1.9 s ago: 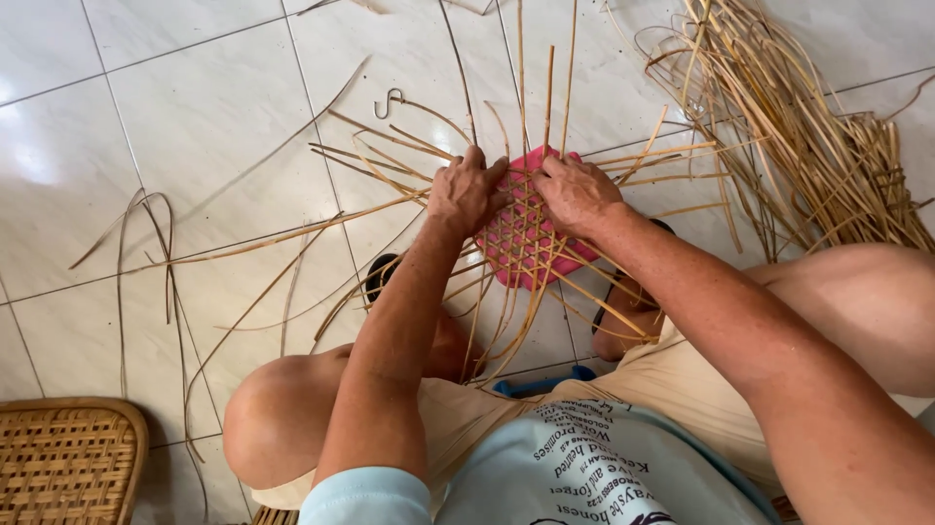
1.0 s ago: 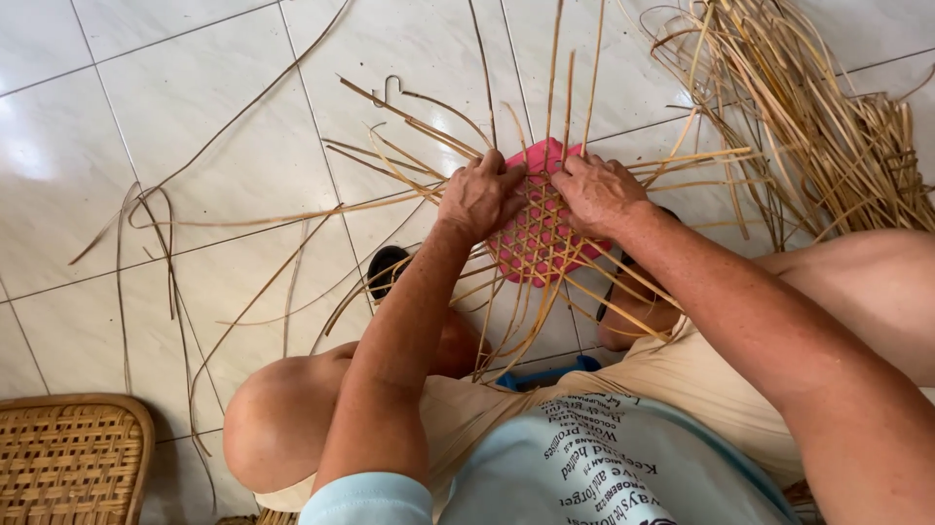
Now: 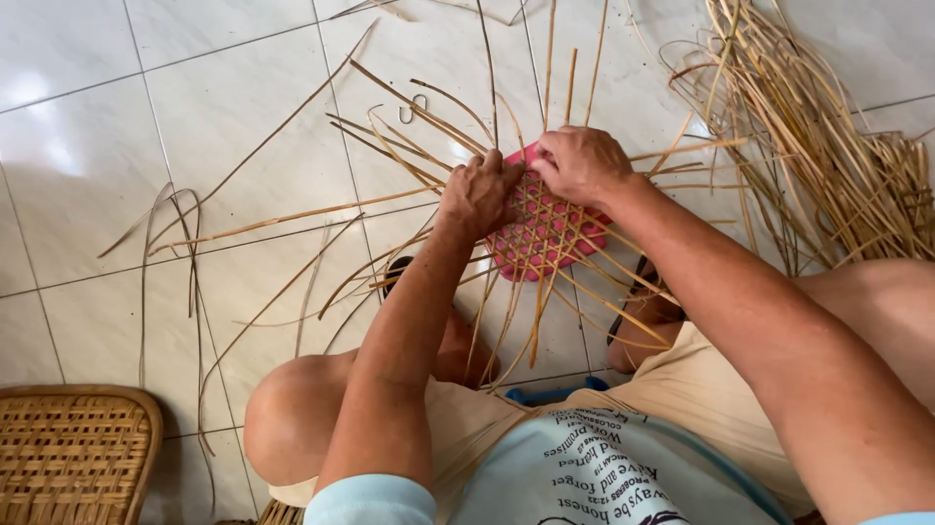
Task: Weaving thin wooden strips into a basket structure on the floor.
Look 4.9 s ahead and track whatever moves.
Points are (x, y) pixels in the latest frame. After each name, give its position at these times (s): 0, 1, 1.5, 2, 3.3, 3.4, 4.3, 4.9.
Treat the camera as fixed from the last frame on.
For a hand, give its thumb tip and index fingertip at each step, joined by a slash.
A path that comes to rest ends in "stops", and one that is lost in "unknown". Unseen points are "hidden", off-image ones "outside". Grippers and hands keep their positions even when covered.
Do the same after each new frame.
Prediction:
long thin rattan weaving strip: (248, 227) (248, 227) (248, 227) (248, 227) (248, 227) (248, 227) (248, 227) (265, 244)
left hand: (514, 215)/(521, 172) (516, 220)/(519, 169) (517, 218)/(520, 169) (523, 219)/(522, 165) (524, 217)/(527, 157) (525, 218)/(527, 155) (521, 215)/(519, 180) (512, 180)/(513, 172)
right hand: (538, 169)/(543, 164) (527, 146)/(537, 148) (529, 141)/(540, 139) (538, 140)/(586, 62) (547, 157)/(531, 168) (550, 155)/(544, 162) (554, 173)/(541, 174) (569, 195)/(531, 172)

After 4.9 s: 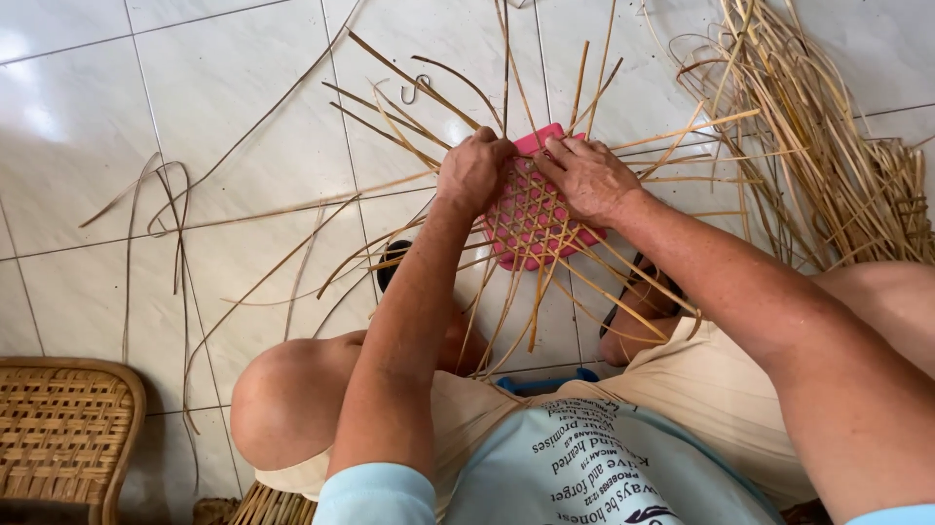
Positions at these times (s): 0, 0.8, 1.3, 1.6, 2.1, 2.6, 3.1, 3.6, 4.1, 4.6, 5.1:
long thin rattan weaving strip: (256, 216) (248, 171) (283, 96) outside (538, 4) (534, 1) outside outside outside stops
left hand: (512, 166)/(513, 158) (507, 171)/(497, 165) (507, 161)/(504, 133) (511, 133)/(515, 136) (507, 135)/(500, 145) (507, 139)/(503, 143) (491, 102)/(478, 106) (508, 22)/(468, 26) (479, 162)/(478, 142) (503, 134)/(502, 136) (527, 154)/(523, 148)
right hand: (569, 185)/(532, 159) (563, 180)/(532, 156) (560, 183)/(530, 159) (558, 183)/(533, 163) (558, 188)/(535, 162) (558, 189)/(532, 163) (558, 187)/(531, 154) (558, 190)/(532, 155) (557, 184)/(529, 160) (557, 182)/(530, 158) (548, 178)/(531, 171)

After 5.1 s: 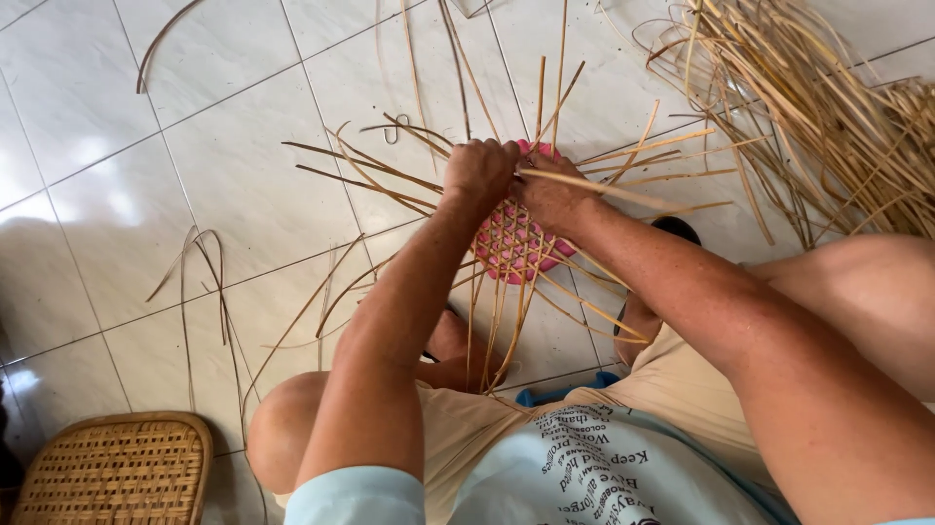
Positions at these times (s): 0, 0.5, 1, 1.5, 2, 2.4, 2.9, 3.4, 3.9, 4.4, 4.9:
long thin rattan weaving strip: (409, 44) (424, 39) (232, 165) (260, 277) (245, 179) (244, 111) (269, 169) (383, 58) (423, 63) (443, 69) (397, 72)
left hand: (499, 174)/(496, 169) (485, 132)/(469, 121) (187, 157)/(155, 166) (228, 297)/(202, 262) (450, 183)/(453, 184) (455, 173)/(459, 170) (453, 165)/(453, 172) (454, 145)/(445, 121) (451, 174)/(452, 156) (466, 174)/(461, 169) (461, 192)/(461, 191)

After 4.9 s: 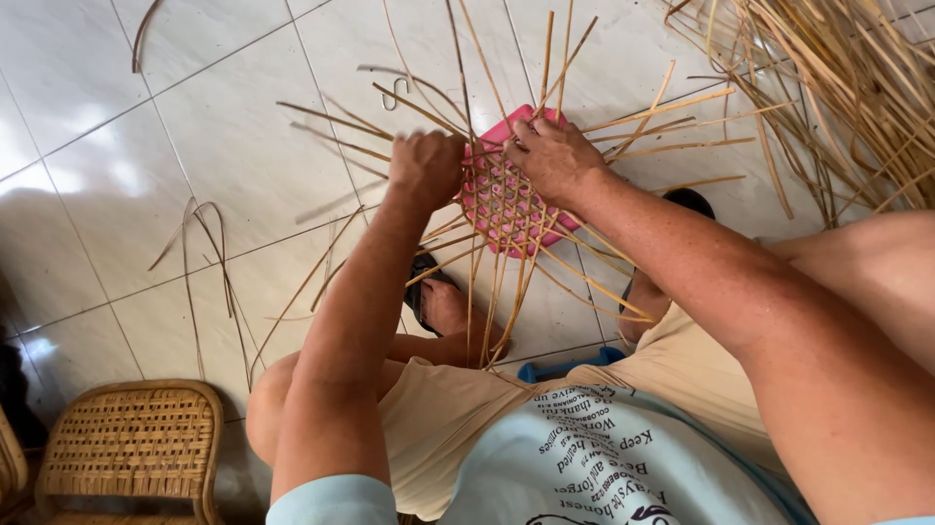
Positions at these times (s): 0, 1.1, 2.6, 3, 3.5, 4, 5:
long thin rattan weaving strip: (392, 29) (380, 20) (273, 278) (283, 313) stops
left hand: (463, 162)/(463, 161) (455, 156)/(447, 150) (477, 171)/(471, 150) (482, 179)/(481, 158) (484, 186)/(487, 150) (481, 180)/(488, 154) (495, 187)/(489, 157)
right hand: (535, 169)/(507, 147) (538, 173)/(508, 148) (538, 169)/(504, 155) (540, 170)/(504, 151) (539, 168)/(506, 151) (536, 173)/(503, 155) (501, 131)/(512, 134)

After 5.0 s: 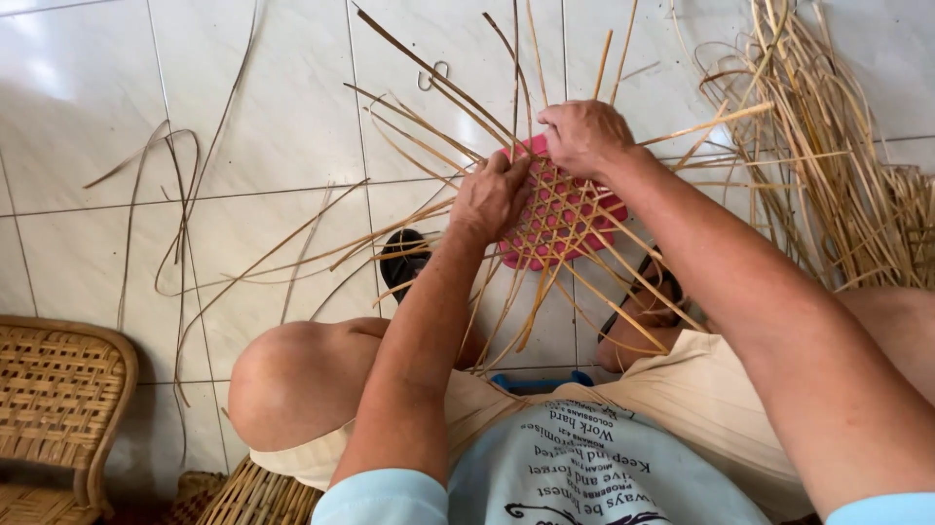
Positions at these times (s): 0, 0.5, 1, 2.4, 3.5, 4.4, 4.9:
long thin rattan weaving strip: (270, 270) (270, 270) (270, 270) (270, 270) (277, 208) (279, 185) (279, 185)
right hand: (548, 137)/(556, 142) (484, 151)/(517, 125) (500, 146)/(519, 136) (571, 117)/(565, 110) (542, 127)/(546, 140) (554, 139)/(551, 149) (565, 157)/(565, 158)

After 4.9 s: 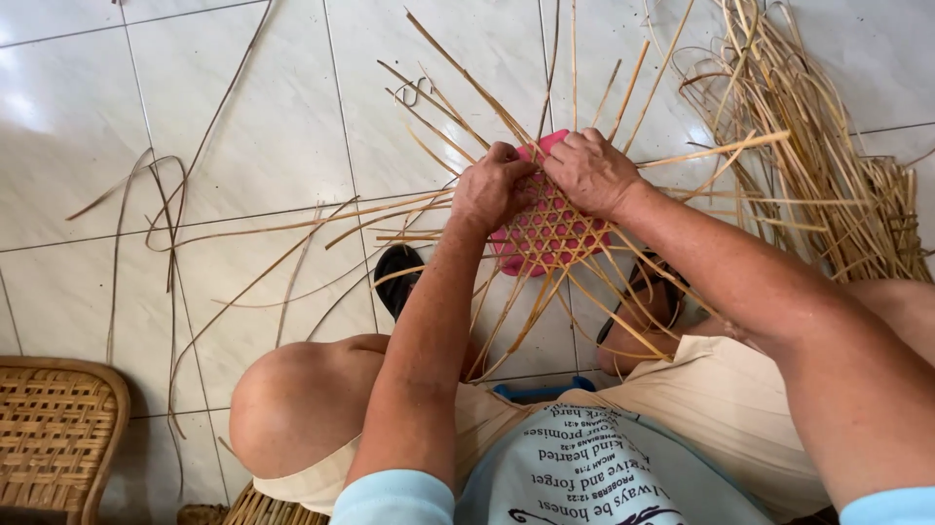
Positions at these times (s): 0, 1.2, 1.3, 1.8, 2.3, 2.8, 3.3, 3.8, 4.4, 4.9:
long thin rattan weaving strip: (270, 227) (270, 227) (270, 227) (270, 227) (322, 195) (390, 73) outside outside (269, 241) (359, 356)
left hand: (532, 200)/(535, 170) (529, 192)/(532, 165) (529, 192)/(532, 165) (531, 197)/(532, 164) (524, 194)/(513, 181) (528, 169)/(533, 153) (538, 125)/(546, 116) (517, 126)/(510, 130) (503, 148)/(503, 142) (500, 179)/(497, 180)
right hand: (554, 166)/(553, 167) (552, 178)/(550, 171) (554, 177)/(548, 171) (572, 185)/(542, 164) (567, 185)/(540, 162) (570, 194)/(544, 170) (570, 201)/(542, 172) (569, 204)/(545, 171) (570, 203)/(543, 169) (570, 197)/(542, 165)

